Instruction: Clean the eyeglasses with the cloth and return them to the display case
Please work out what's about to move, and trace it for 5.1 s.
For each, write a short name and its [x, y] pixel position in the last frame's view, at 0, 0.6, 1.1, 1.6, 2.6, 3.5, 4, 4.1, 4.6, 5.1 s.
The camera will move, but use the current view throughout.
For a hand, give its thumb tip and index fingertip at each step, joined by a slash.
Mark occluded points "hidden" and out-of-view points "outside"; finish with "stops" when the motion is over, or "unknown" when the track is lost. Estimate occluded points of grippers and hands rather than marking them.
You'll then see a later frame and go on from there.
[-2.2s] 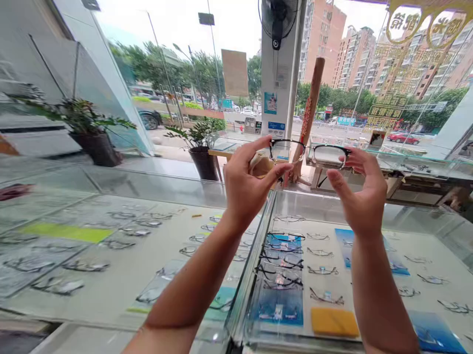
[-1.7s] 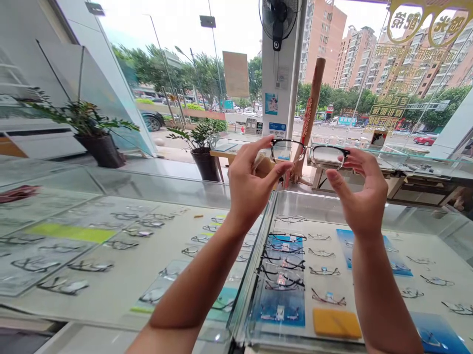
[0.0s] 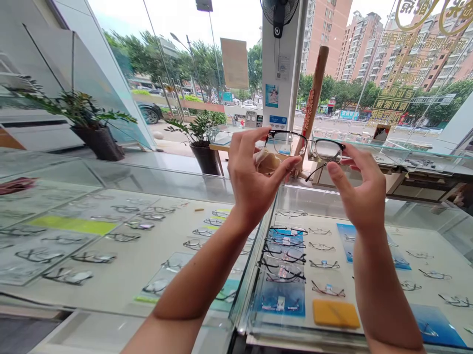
black half-rim eyeglasses: [307, 145] [312, 145] [307, 146] [303, 144] [307, 147] [310, 149] [311, 154] [310, 155] [309, 153] [321, 178]
beige cleaning cloth: [268, 162] [267, 158] [266, 162] [265, 165] [269, 161] [271, 166] [271, 170] [272, 171] [280, 192] [274, 216]
right hand: [327, 163]/[338, 143] [328, 162]/[345, 140] [320, 168]/[342, 137] [323, 164]/[339, 134] [353, 157]/[346, 140] [356, 152]/[341, 147] [352, 151]/[337, 150] [350, 151]/[334, 153] [355, 154]/[335, 150] [308, 181]/[305, 166]

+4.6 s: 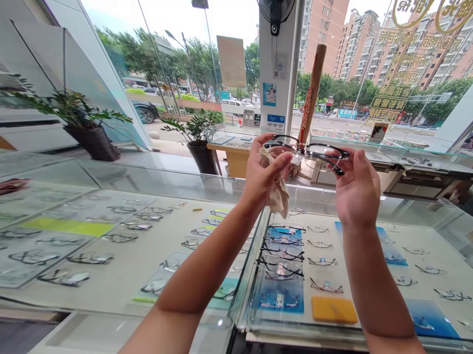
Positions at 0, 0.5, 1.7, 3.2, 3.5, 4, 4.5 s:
black half-rim eyeglasses: [306, 151] [319, 176] [286, 221] stops
thin metal-frame eyeglasses: [294, 211] [294, 211] [294, 211] [287, 198] [294, 178] [307, 176] [306, 177]
beige cleaning cloth: [277, 191] [272, 214] [256, 167] [238, 205] [243, 201] [264, 198] [264, 203]
left hand: [289, 154]/[277, 135] [305, 159]/[296, 179] [264, 175]/[261, 177] [272, 183]/[269, 184] [274, 173]/[270, 175] [293, 158]/[280, 175] [306, 179]/[298, 176]
right hand: [351, 152]/[332, 148] [304, 179]/[301, 164] [292, 222]/[294, 221] [299, 201]/[294, 203] [307, 180]/[303, 180] [314, 177]/[306, 176] [311, 180]/[300, 179]

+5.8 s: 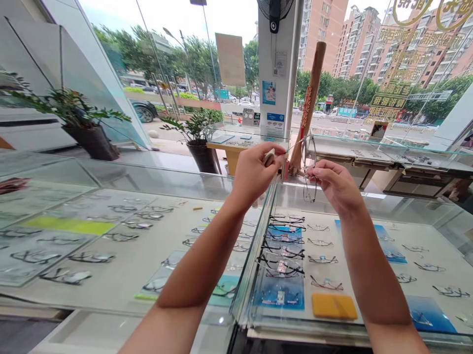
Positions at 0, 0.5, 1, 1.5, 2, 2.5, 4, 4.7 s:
thin metal-frame eyeglasses: [309, 169] [316, 163] [330, 151] [350, 147] [350, 147] [348, 148] [310, 164] [313, 161]
beige cleaning cloth: [269, 159] [270, 158] [292, 176] [258, 193] [235, 205] [255, 187] hidden hidden
small white spray bottle: hidden hidden hidden [253, 195] [254, 195] [248, 162] [284, 170] [261, 171]
left hand: [282, 158]/[285, 157] [278, 152]/[280, 147] [305, 175]/[300, 175] [252, 159]/[251, 156] [257, 206]/[254, 197] [259, 170]/[255, 165] [298, 171]/[274, 187] [265, 177]/[260, 176]
right hand: [309, 171]/[312, 174] [320, 161]/[322, 169] [335, 151]/[332, 160] [357, 145]/[348, 151] [355, 145]/[344, 152] [354, 145]/[343, 155] [306, 164]/[306, 169] [315, 158]/[312, 164]

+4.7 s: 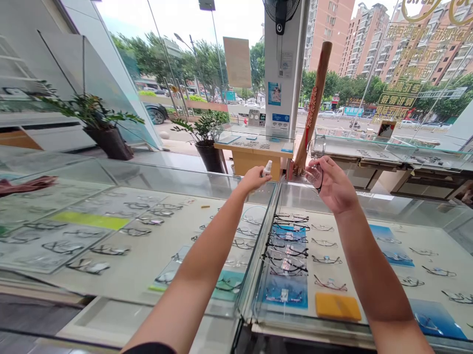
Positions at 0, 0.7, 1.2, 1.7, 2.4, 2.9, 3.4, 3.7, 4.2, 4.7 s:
beige cleaning cloth: hidden hidden [248, 176] [286, 180] [303, 185] [308, 190] [305, 194] [310, 201] [305, 195] [307, 195]
small white spray bottle: [267, 170] [263, 188] stops
left hand: [270, 176]/[266, 176] [266, 196]/[261, 191] [251, 165]/[254, 155] [292, 159]/[290, 157] [306, 163]/[301, 165] [319, 179]/[308, 173] [323, 200]/[314, 191] [327, 200]/[317, 190] [332, 185]/[321, 180] [324, 168]/[314, 184]

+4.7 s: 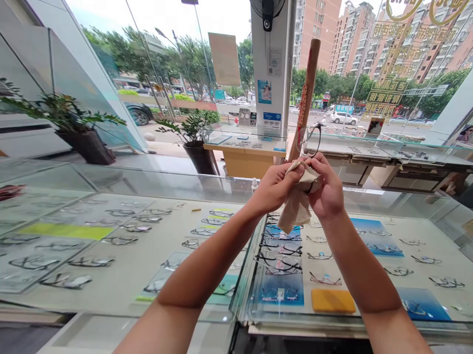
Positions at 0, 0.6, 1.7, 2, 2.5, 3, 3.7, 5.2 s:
thin metal-frame eyeglasses: [310, 156] [308, 157] [313, 158] [294, 172] [290, 172] [294, 175] [285, 179] [297, 170]
beige cleaning cloth: [297, 194] [292, 190] [282, 184] [279, 173] [283, 171] [289, 175] [282, 175] [283, 176]
left hand: [312, 166]/[304, 182] [312, 167]/[305, 174] [278, 139]/[291, 157] [261, 133]/[279, 137] [277, 142]/[283, 138] [288, 150]/[288, 163] [290, 150]/[284, 163] [271, 132]/[277, 150]
right hand: [310, 159]/[310, 165] [304, 158]/[306, 165] [315, 155]/[314, 161] [290, 170]/[293, 174] [285, 172]/[289, 175] [291, 173]/[292, 173] [283, 181]/[282, 177] [294, 170]/[297, 174]

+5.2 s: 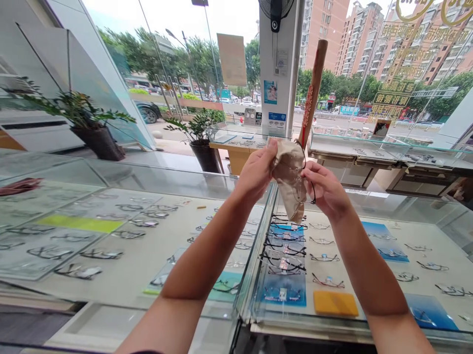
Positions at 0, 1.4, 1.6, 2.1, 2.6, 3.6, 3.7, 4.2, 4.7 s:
thin metal-frame eyeglasses: [305, 171] [291, 182] [293, 184] [315, 185] [317, 184] [303, 144] [305, 143] [311, 142] [308, 143]
beige cleaning cloth: [290, 176] [283, 164] [272, 163] [278, 173] [279, 173] [265, 161] stops
left hand: [280, 132]/[285, 151] [272, 138]/[287, 132] [258, 130]/[273, 129] [306, 202]/[305, 144] [310, 191]/[306, 151] [293, 153]/[274, 129] [294, 152]/[275, 127] [296, 151]/[281, 133] [295, 151]/[281, 135]
right hand: [302, 171]/[304, 175] [286, 183]/[287, 188] [288, 187]/[294, 192] [319, 182]/[319, 190] [320, 180]/[320, 188] [323, 162]/[339, 145] [325, 161]/[341, 143] [333, 157]/[344, 132] [331, 158]/[342, 133]

